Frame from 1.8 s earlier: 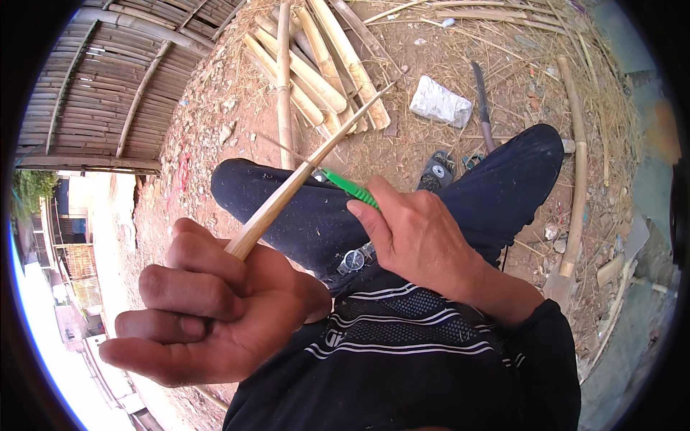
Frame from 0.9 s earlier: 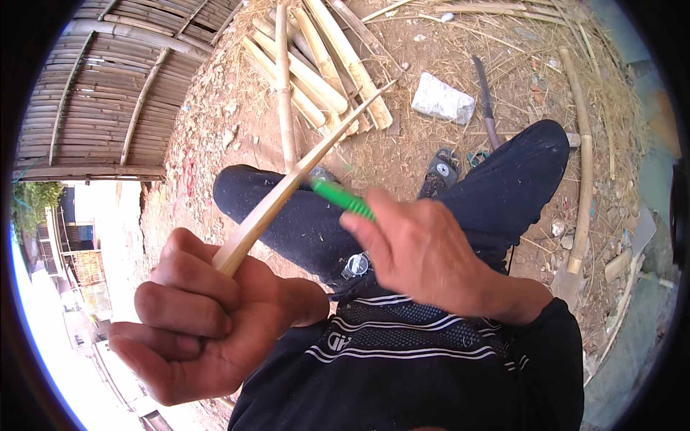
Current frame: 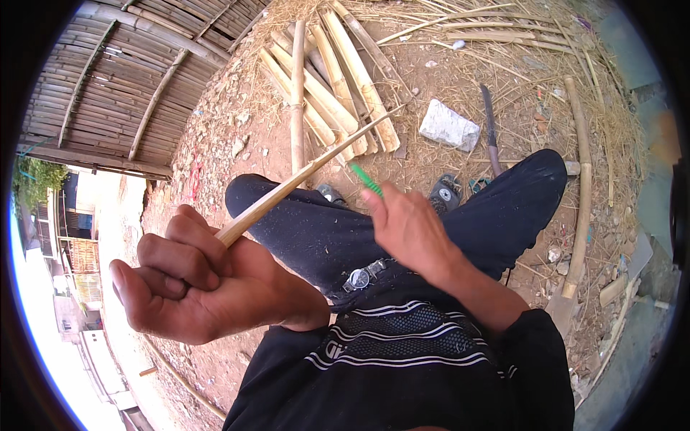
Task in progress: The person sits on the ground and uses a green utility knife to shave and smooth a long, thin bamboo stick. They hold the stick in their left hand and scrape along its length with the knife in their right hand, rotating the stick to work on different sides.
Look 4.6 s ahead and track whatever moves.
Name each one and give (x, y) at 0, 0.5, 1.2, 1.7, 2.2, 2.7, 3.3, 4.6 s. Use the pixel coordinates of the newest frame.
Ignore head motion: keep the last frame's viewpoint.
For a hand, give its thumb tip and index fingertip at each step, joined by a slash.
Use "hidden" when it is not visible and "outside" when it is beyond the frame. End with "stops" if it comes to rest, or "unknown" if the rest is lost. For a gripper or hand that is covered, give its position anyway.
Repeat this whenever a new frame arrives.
long thin bamboo stick: (317, 164) (310, 175) (317, 159) (305, 141) (293, 155) (301, 192) (299, 182) (287, 176)
green utility knife: (362, 176) (316, 211) (343, 186) (296, 191) (377, 152) (337, 208) (381, 155) (325, 177)
left hand: (119, 272)/(187, 307) (124, 270)/(182, 297) (105, 259)/(161, 282) (77, 258)/(99, 228) (88, 264)/(139, 265) (163, 317)/(203, 331) (128, 319)/(180, 313) (121, 273)/(164, 291)
right hand: (367, 198)/(384, 202) (338, 225)/(361, 229) (355, 201)/(373, 209) (321, 204)/(337, 209) (378, 162)/(388, 180) (347, 221)/(363, 217) (379, 171)/(390, 179) (344, 182)/(360, 190)

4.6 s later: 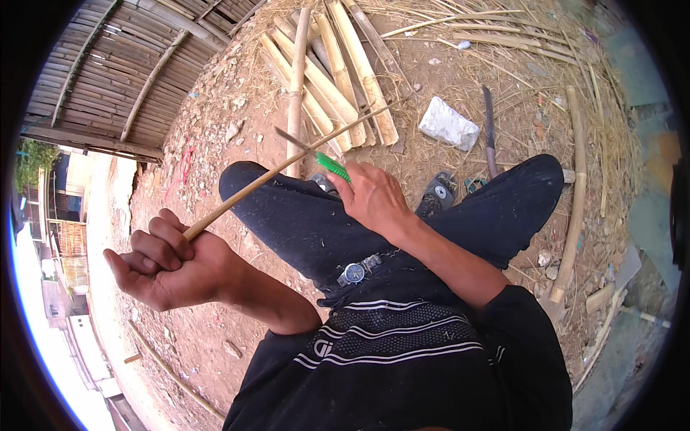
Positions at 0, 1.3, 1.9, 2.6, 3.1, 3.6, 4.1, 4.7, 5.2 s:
long thin bamboo stick: (298, 157) (302, 158) (332, 187) (345, 188) (340, 177) (333, 166) (315, 148) (302, 135) (309, 119)
green utility knife: (328, 163) (310, 182) (391, 168) (381, 180) (372, 177) (392, 154) (361, 154) (334, 145) (400, 141)
left hand: (106, 257)/(153, 278) (117, 260)/(160, 286) (228, 373)/(239, 353) (225, 372)/(262, 369) (199, 357)/(250, 364) (159, 321)/(215, 337) (101, 290)/(165, 295) (82, 249)/(127, 250) (68, 231)/(123, 236)
right hand: (347, 169)/(362, 179) (321, 197)/(342, 196) (393, 182)/(402, 195) (379, 192)/(393, 200) (378, 176)/(392, 185) (388, 166)/(399, 178) (364, 162)/(378, 173) (340, 156)/(358, 171) (398, 145)/(407, 166)

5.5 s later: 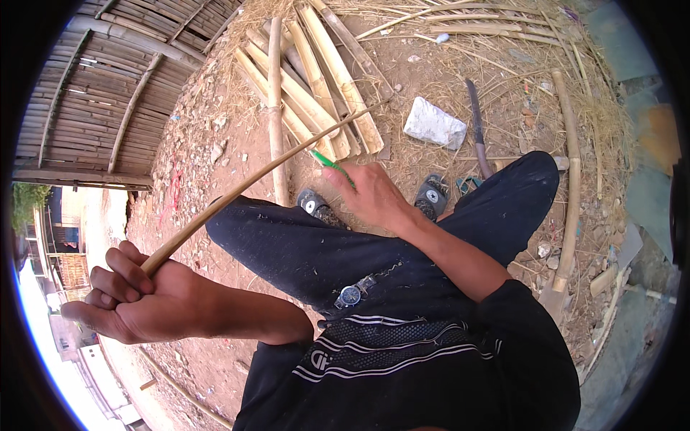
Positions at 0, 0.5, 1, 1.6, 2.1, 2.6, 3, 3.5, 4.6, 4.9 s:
long thin bamboo stick: (263, 170) (265, 164) (256, 164) (267, 154) (265, 157) (274, 146) (273, 150) (268, 144) (261, 138) (260, 134)
green utility knife: (323, 161) (335, 146) (295, 162) (371, 149) (311, 156) (394, 142) (363, 140) (319, 141) (352, 130) (407, 156)
left hand: (67, 308)/(110, 311) (63, 296)/(113, 310) (58, 277)/(103, 295) (46, 277)/(101, 297) (56, 255)/(100, 296) (54, 239)/(97, 280) (55, 246)/(97, 287) (56, 233)/(86, 272) (42, 233)/(67, 228) (41, 233)/(68, 227)
right hand: (330, 168)/(349, 185) (335, 154)/(357, 181) (301, 175)/(327, 189) (365, 151)/(382, 177) (316, 169)/(340, 186) (393, 143)/(403, 166) (356, 143)/(370, 171) (328, 142)/(341, 158) (348, 134)/(358, 155) (401, 155)/(407, 166)

